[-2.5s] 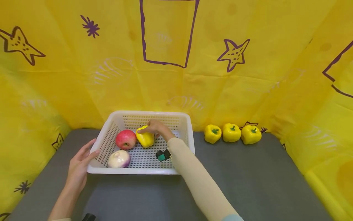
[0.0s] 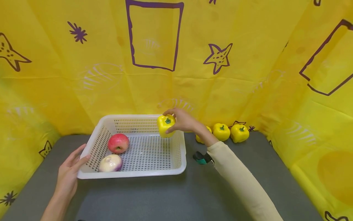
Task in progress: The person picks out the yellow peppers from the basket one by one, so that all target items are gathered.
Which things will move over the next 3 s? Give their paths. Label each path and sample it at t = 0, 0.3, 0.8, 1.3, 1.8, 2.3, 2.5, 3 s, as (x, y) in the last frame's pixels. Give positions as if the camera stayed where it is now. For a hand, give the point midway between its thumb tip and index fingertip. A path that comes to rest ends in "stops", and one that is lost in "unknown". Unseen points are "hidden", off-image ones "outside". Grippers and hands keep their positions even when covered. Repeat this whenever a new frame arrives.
yellow bell pepper: (166, 125) (170, 124) (182, 122) (198, 123) (213, 123) (232, 125) (236, 126) hidden
right hand: (162, 124) (167, 123) (179, 122) (197, 122) (213, 122) (232, 125) (236, 125) unknown

